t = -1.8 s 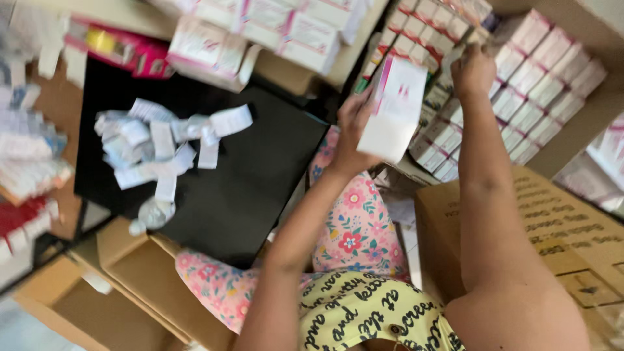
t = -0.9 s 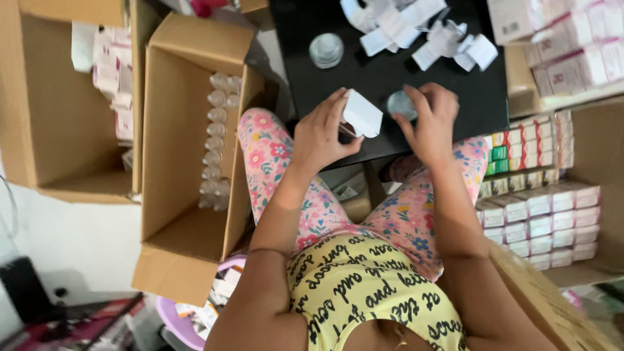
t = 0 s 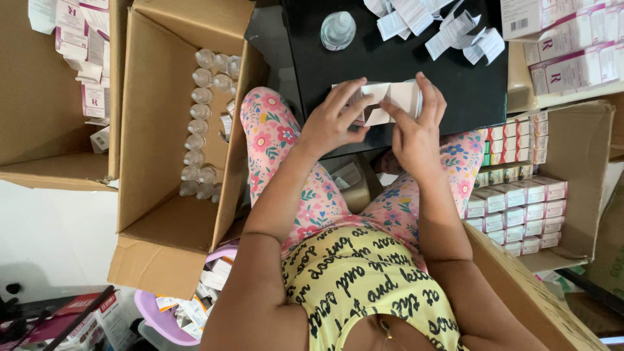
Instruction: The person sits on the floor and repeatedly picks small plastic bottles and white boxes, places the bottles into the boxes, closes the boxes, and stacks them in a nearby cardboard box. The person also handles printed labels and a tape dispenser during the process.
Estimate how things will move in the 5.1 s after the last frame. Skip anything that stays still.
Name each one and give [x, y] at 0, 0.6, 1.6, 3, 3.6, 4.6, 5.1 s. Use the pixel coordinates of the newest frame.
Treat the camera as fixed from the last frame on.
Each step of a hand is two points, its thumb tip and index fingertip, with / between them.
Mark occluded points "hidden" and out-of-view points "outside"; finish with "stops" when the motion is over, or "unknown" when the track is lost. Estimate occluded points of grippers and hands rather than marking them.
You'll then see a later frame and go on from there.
white and pink medicine box: [375, 103] [373, 105] [382, 101] [388, 114] [381, 104] [354, 99] [369, 109]
small clear plastic bottle: [415, 98] [415, 98] [429, 133] [375, 116] [367, 106] hidden hidden
left hand: [364, 127]/[368, 99] [360, 133]/[364, 89] [373, 133]/[360, 70] [382, 141]/[363, 85] [371, 156]/[352, 78] [373, 117]/[356, 76] [450, 168]/[445, 80]
right hand: [402, 125]/[386, 106] [379, 142]/[376, 131] [400, 151]/[451, 116] [375, 141]/[380, 127] [398, 120]/[419, 95] [371, 134]/[387, 97] [472, 138]/[437, 119]

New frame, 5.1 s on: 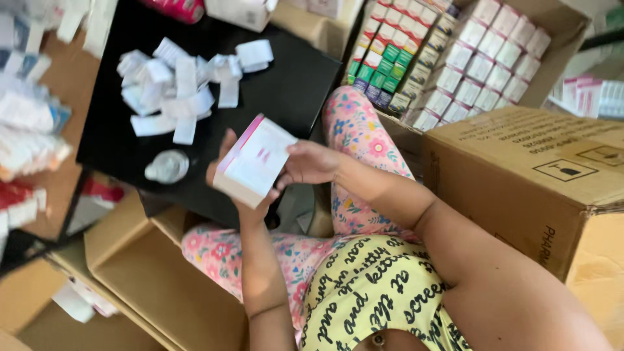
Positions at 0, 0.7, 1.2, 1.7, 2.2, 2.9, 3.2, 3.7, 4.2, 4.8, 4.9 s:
white and pink medicine box: [254, 161] [486, 1] [496, 11] [477, 13] stops
white and pink box with open flap: [237, 12] [237, 12] [237, 12] [237, 12] outside [227, 107] [225, 116] [211, 123] [251, 130] stops
white and pink medicine box: outside outside outside outside outside outside outside outside [398, 31] [453, 70] [466, 64]
left hand: [278, 195]/[211, 153] [354, 85]/[321, 50] [346, 76]/[315, 51] [336, 84]/[304, 52] [299, 108]/[275, 78] [244, 126]/[213, 122] [242, 128]/[209, 125] [274, 114]/[248, 100] [341, 54]/[322, 28] outside outside
right hand: [289, 145]/[261, 154] [485, 16]/[499, 21] [485, 25]/[518, 2] outside [272, 13]/outside [252, 124]/[243, 98] [283, 58]/[284, 27] outside unknown

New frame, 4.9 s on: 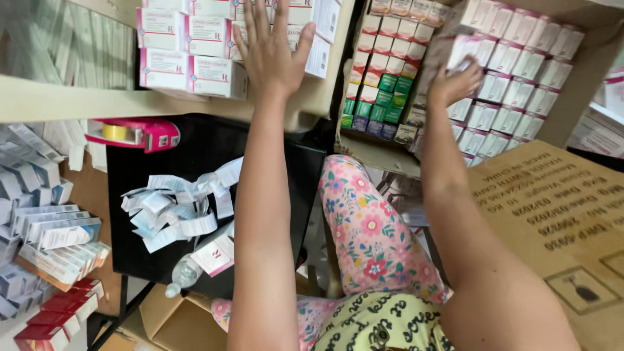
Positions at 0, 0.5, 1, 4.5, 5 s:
white and pink medicine box: [458, 54] [466, 37] [409, 72] hidden hidden
left hand: [313, 25]/outside [312, 26]/outside [249, 59]/[206, 36] unknown
right hand: [441, 68]/[467, 60] [442, 49]/[483, 35] [303, 62]/[304, 10] unknown

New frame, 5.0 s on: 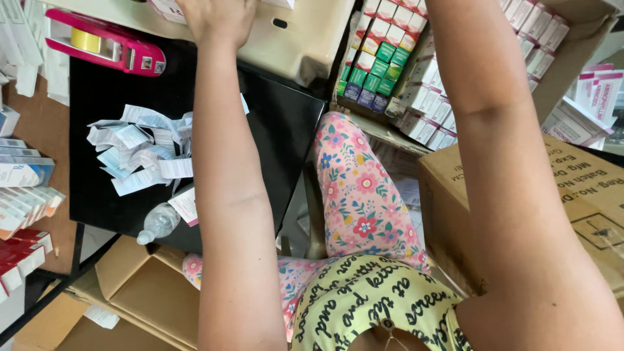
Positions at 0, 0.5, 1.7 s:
white and pink medicine box: hidden [407, 67] [353, 98]

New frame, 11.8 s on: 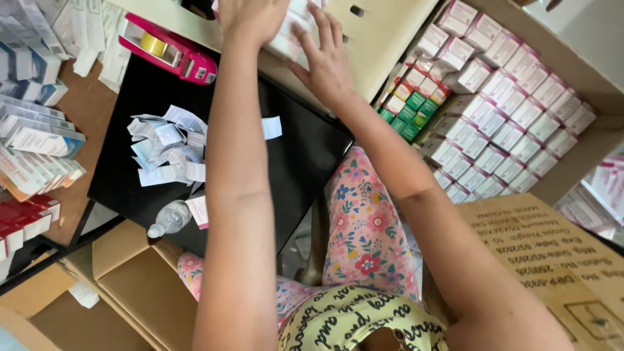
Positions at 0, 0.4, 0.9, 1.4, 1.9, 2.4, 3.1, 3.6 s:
white and pink medicine box: [291, 34] [436, 80] [423, 53] [404, 54] stops
white and pink medicine box: hidden [304, 21] [304, 21] [292, 17] [290, 64] [437, 70] [429, 64] [422, 59]
right hand: [294, 61]/[297, 27] [429, 106]/[462, 84] [413, 71]/[433, 42] [409, 104]/[437, 88] [329, 123]/[352, 91] [424, 88]/[460, 65] [419, 42]/[445, 19] [279, 2]/outside

